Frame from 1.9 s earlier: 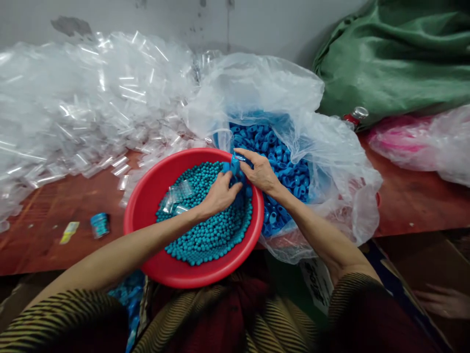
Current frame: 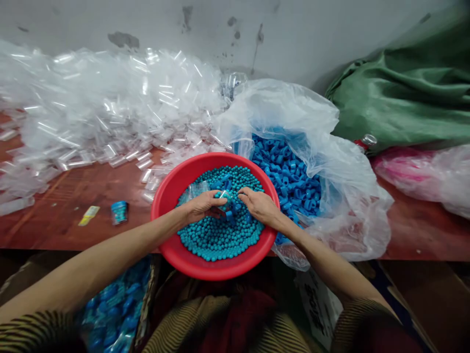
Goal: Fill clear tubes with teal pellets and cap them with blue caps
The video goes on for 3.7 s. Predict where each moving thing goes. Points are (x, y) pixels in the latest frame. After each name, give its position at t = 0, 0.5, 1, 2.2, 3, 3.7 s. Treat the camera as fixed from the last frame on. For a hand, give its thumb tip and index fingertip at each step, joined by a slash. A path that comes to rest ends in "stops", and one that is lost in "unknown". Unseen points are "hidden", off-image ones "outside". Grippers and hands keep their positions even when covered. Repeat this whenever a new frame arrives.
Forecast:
clear tube with teal pellets: (220, 197) (216, 199) (209, 207) (211, 206) (211, 206) (203, 213)
blue cap: hidden hidden (229, 202) (218, 203) (215, 202) (206, 211)
left hand: (231, 202)/(230, 200) (225, 202)/(219, 199) (217, 210)/(211, 205) (220, 209)/(220, 197) (220, 210)/(219, 192) (211, 214)/(210, 208)
right hand: (239, 196)/(237, 196) (243, 199)/(236, 194) (233, 206)/(236, 204) (223, 209)/(217, 212) (209, 230)/(210, 189) (203, 240)/(204, 197)

